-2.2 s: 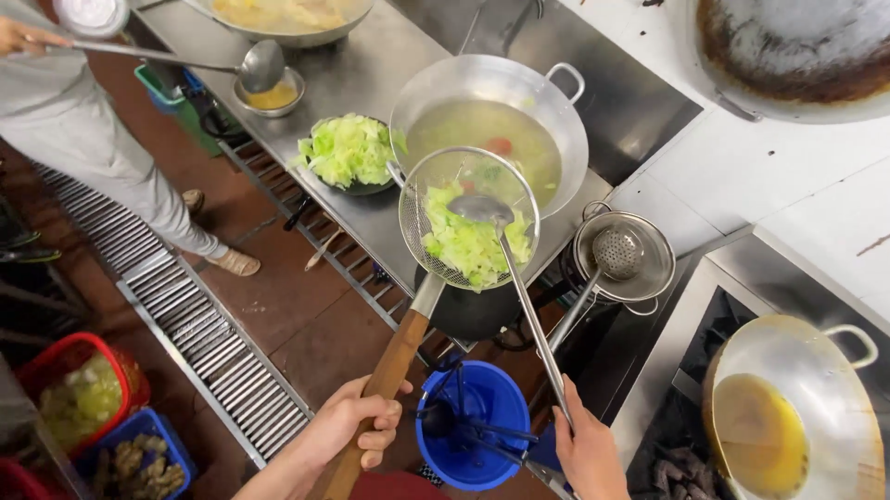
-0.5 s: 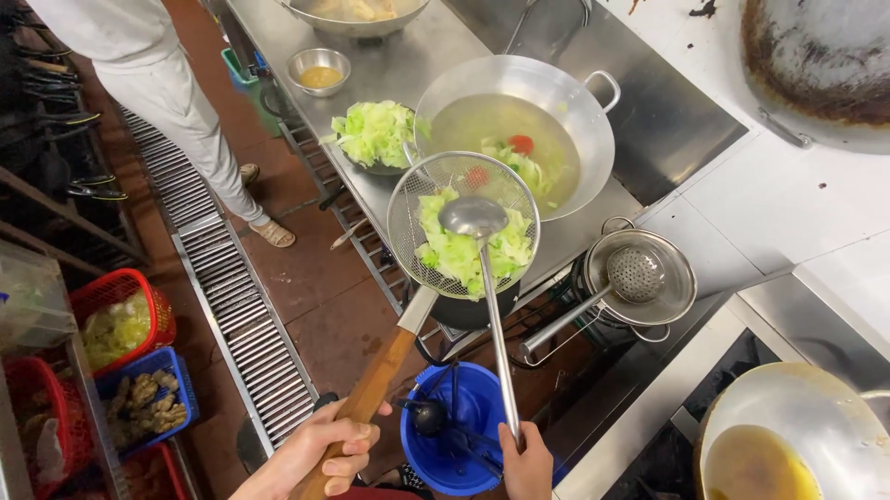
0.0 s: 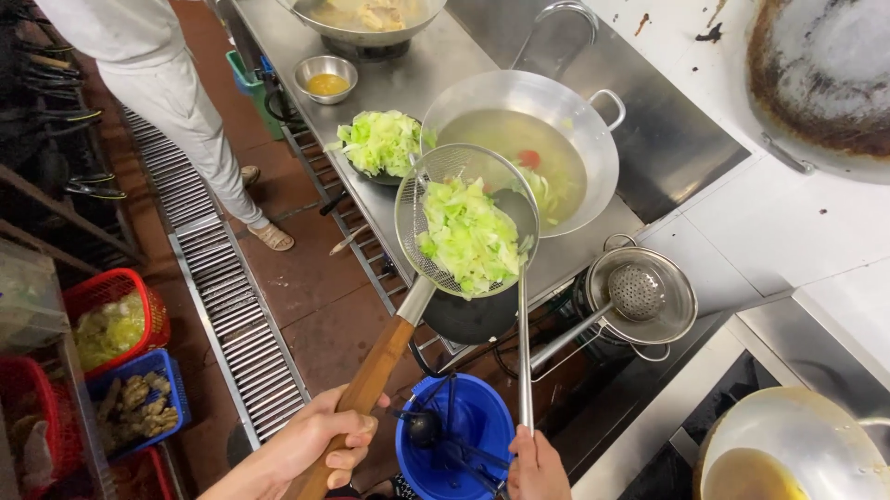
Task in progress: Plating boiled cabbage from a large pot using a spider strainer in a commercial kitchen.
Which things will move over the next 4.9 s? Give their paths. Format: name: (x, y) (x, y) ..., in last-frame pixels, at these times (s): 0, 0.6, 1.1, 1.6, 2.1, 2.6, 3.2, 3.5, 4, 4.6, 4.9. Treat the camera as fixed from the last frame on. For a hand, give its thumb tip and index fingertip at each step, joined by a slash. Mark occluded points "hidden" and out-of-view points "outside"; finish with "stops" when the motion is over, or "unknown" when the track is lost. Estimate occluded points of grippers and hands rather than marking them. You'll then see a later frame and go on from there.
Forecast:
spider strainer with wooden handle: (431, 275) (431, 219) (434, 157) (413, 74) (405, 59) (402, 66) (411, 69) (414, 59) (417, 74) (415, 75) (412, 66)
long-handled steel ladle: (524, 312) (463, 280) (459, 213) (431, 144) (426, 120) (429, 122) (417, 245) (399, 303) (404, 332) (426, 346) (446, 287)
left hand: (374, 426)/(386, 406) (395, 310)/(385, 310) (406, 218)/(410, 220) (366, 120)/(367, 118) (340, 87)/(353, 96) (339, 94)/(351, 103) (352, 91)/(365, 102) (354, 84)/(367, 96) (353, 98)/(366, 110) (354, 101)/(367, 112) (353, 98)/(357, 98)
right hand: (525, 425)/(515, 452) (457, 325)/(444, 348) (457, 244)/(446, 255) (430, 169)/(415, 173) (418, 155)/(401, 157) (416, 159)/(397, 160) (349, 311)/(317, 302) (337, 352)/(311, 349) (327, 368)/(299, 380) (330, 395)/(338, 402) unknown

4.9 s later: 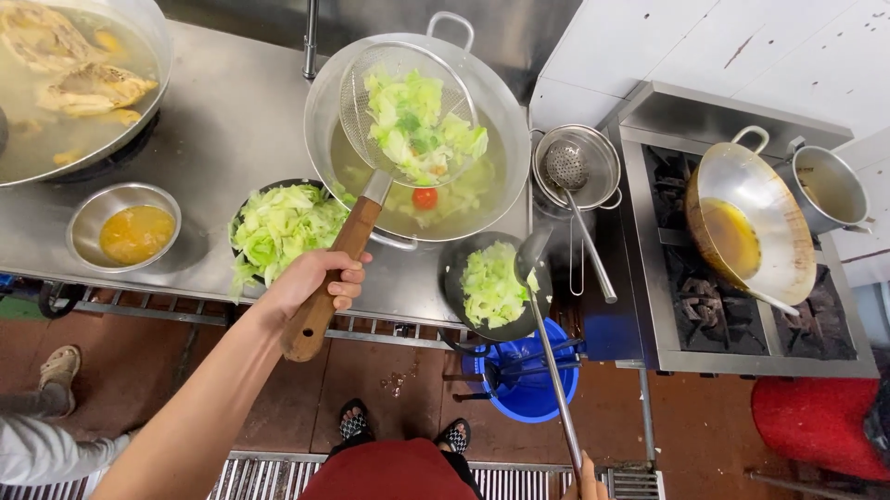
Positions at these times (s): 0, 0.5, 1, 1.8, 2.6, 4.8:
spider strainer with wooden handle: (382, 178) (375, 182) (354, 173) (360, 163) (370, 167) (386, 172)
long-handled steel ladle: (537, 316) (516, 214) (479, 201) (470, 181) (418, 218) (528, 366)
left hand: (356, 266)/(353, 259) (351, 277)/(359, 267) (338, 274)/(347, 264) (353, 268)/(360, 262) (376, 282)/(370, 287) (347, 260)/(364, 254)

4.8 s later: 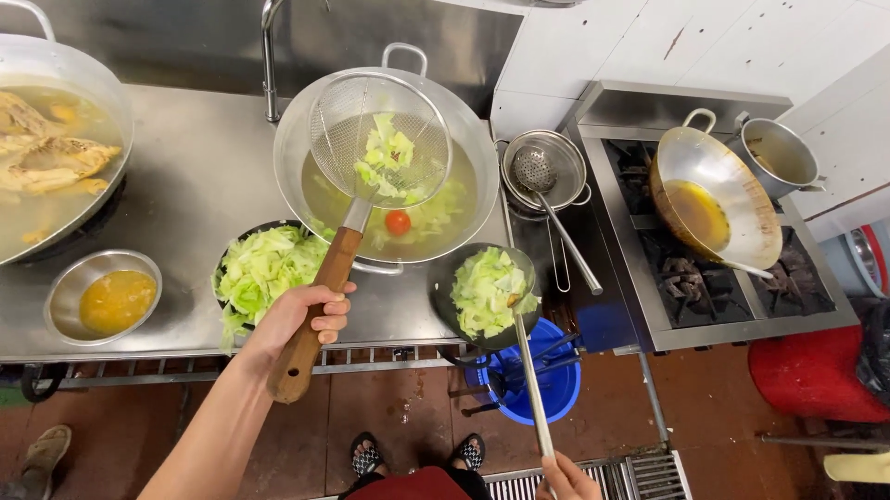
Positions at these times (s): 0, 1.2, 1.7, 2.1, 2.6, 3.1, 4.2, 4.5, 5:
spider strainer with wooden handle: (362, 204) (322, 165) (325, 177) (395, 221) (406, 229) (412, 228) (355, 221) (347, 214) (346, 207)
long-handled steel ladle: (528, 368) hidden hidden hidden (493, 225) (510, 203) (456, 220) (511, 213) (502, 230)
left hand: (336, 295)/(352, 286) (325, 275)/(327, 271) (337, 290)/(331, 288) (392, 313)/(392, 306) (411, 309)/(413, 305) (404, 314)/(411, 309) (374, 304)/(376, 298) (370, 303)/(373, 298) (363, 295)/(367, 288)

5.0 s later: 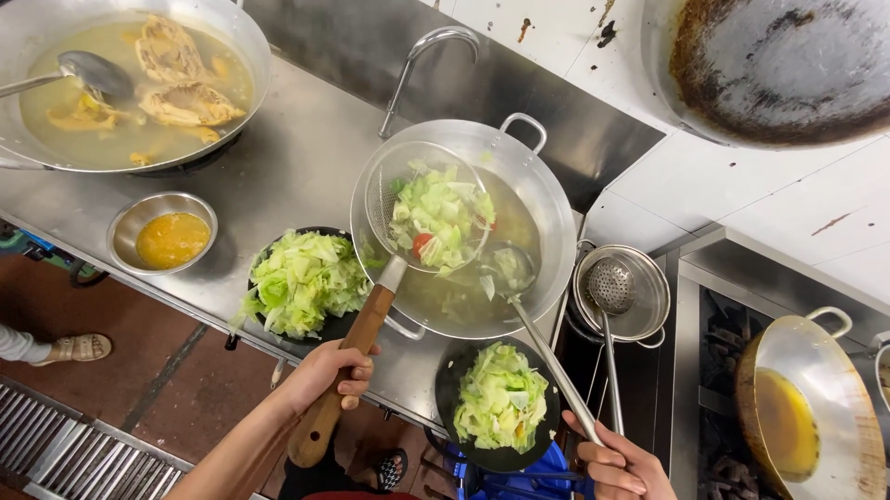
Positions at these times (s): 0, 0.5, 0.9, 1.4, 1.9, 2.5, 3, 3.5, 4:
spider strainer with wooden handle: (398, 262) (400, 269) (398, 266) (399, 257) (395, 251) (395, 255) (403, 266) (405, 254) (378, 238)
long-handled steel ladle: (547, 354) (512, 319) (553, 290) (550, 300) (485, 311) (529, 372) (525, 263) (525, 276) (475, 314)
left hand: (369, 360)/(378, 352) (370, 365)/(378, 357) (362, 361)/(374, 353) (368, 350)/(378, 342) (367, 342)/(377, 333) (369, 354)/(380, 344) (363, 375)/(375, 363) (369, 373)/(383, 361) (332, 345)/(347, 339)
right hand: (602, 429)/(566, 411) (534, 381)/(513, 371) (546, 376)/(544, 364) (548, 398)/(565, 379) (520, 407)/(526, 374) (558, 487)/(562, 453) (539, 357)/(548, 329) (551, 391)/(556, 352) (518, 435)/(523, 386)

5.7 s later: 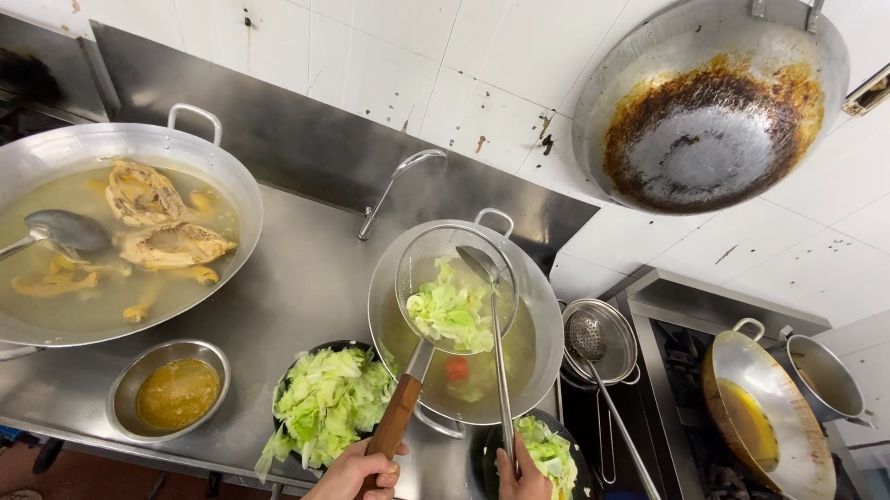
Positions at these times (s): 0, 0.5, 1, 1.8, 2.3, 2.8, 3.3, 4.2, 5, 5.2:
spider strainer with wooden handle: (426, 344) (420, 346) (433, 334) (429, 318) (431, 328) (426, 322) (432, 335) (461, 334) (454, 338) (453, 336)
long-handled steel ladle: (499, 354) (484, 363) (468, 373) (448, 357) (435, 377) (458, 370) (482, 381) outside outside outside
left hand: (397, 463)/(404, 454) (398, 461)/(403, 451) (418, 448)/(416, 436) (399, 408)/(403, 402) (398, 406)/(405, 401) (383, 410)/(395, 403) (375, 426)/(390, 418) (405, 413)/(419, 408) (400, 414)/(413, 410) (399, 413)/(410, 408)

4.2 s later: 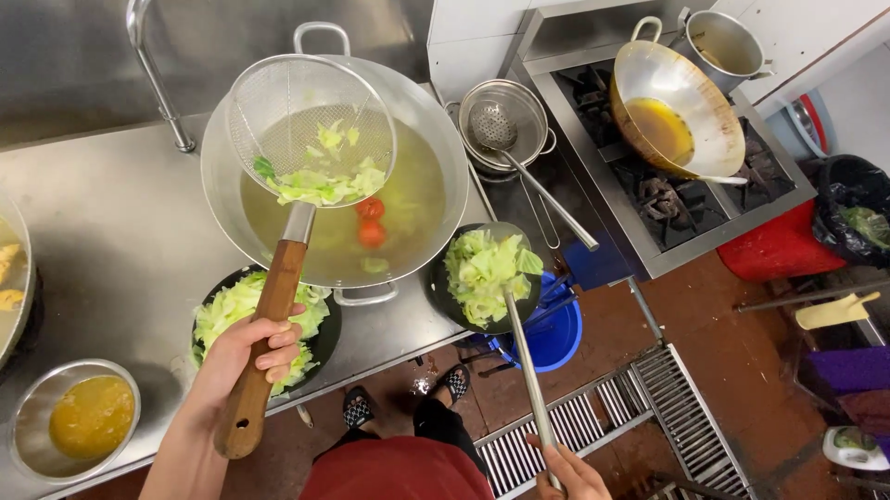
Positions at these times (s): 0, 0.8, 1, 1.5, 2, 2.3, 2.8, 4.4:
spider strainer with wooden handle: (303, 208) (301, 216) (299, 215) (293, 215) (288, 221) (287, 223) (274, 229) (254, 210)
long-handled steel ladle: (526, 358) (545, 351) (546, 349) (506, 342) (502, 342) (519, 347) (522, 293) (331, 253)
left hand: (285, 324)/(305, 308) (282, 328)/(301, 312) (282, 327)/(298, 311) (275, 328)/(293, 312) (269, 332)/(290, 317) (274, 336)/(292, 319) (270, 348)/(284, 332) (264, 335)/(269, 318)
right hand: (546, 448)/(522, 437) (552, 457)/(558, 442) (550, 458)/(566, 442) (498, 447)/(505, 439) (495, 441)/(501, 451) (510, 448)/(515, 463) (505, 425)/(501, 454) (369, 285)/(378, 302)

